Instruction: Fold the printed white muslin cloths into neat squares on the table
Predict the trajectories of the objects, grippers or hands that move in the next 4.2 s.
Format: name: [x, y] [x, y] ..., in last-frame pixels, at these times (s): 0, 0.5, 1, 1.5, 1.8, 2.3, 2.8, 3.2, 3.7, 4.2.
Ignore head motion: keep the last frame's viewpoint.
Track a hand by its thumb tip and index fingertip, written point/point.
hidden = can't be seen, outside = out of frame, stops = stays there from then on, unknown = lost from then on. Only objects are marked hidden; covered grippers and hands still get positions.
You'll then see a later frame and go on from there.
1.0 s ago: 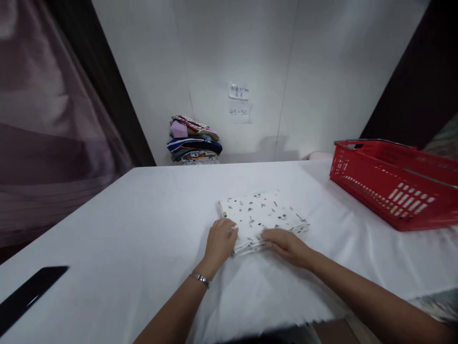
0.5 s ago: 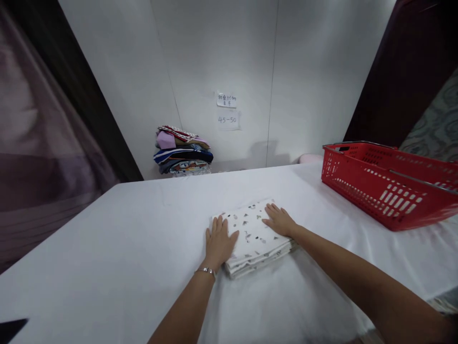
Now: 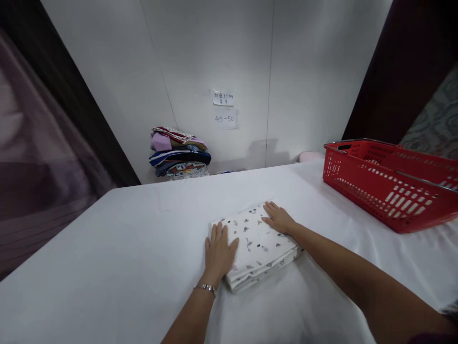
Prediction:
printed white muslin cloth: [255, 244] [258, 244] [261, 245] [257, 234] [257, 216] [254, 215] [260, 226] [257, 232] [252, 232] [251, 232]
left hand: [235, 239]/[225, 226] [233, 238]/[226, 226] [224, 233]/[209, 224] [223, 219]/[213, 206] [231, 198]/[224, 190] [242, 228]/[253, 223] [232, 244]/[237, 235] [243, 250]/[239, 249] [243, 254]/[240, 251] [242, 255]/[241, 252]
right hand: [262, 218]/[263, 206] [266, 214]/[264, 205] [267, 209]/[258, 204] [269, 205]/[269, 201] [275, 198]/[277, 197] [280, 208]/[284, 209] [287, 223]/[294, 227] [242, 209]/[241, 212] [229, 204]/[230, 206] [227, 203]/[228, 204]

